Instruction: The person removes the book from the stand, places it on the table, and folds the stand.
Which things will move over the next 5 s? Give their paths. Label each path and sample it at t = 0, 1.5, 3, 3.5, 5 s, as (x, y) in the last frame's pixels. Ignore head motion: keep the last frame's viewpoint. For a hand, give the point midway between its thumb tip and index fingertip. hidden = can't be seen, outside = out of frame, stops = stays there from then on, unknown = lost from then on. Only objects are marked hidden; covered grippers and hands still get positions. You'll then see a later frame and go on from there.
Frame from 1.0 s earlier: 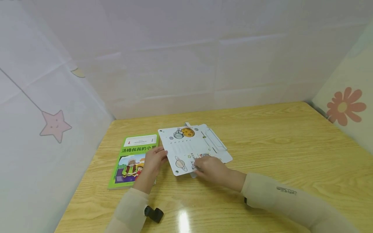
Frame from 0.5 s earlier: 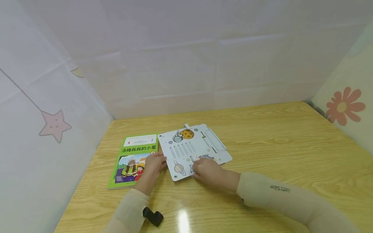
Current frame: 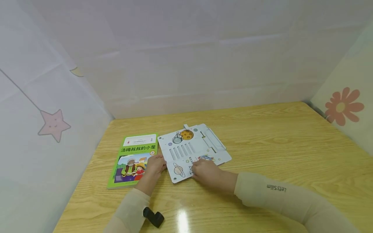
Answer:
right hand: (198, 177) (222, 148) (226, 158) (227, 160) (221, 163)

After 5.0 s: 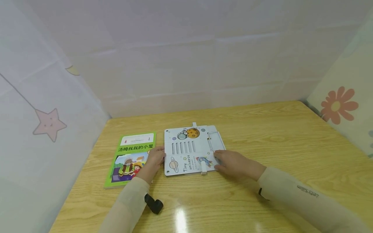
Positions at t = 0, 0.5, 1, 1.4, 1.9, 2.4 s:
right hand: (218, 161) (206, 168) (205, 168) (205, 167) (201, 151) (199, 125)

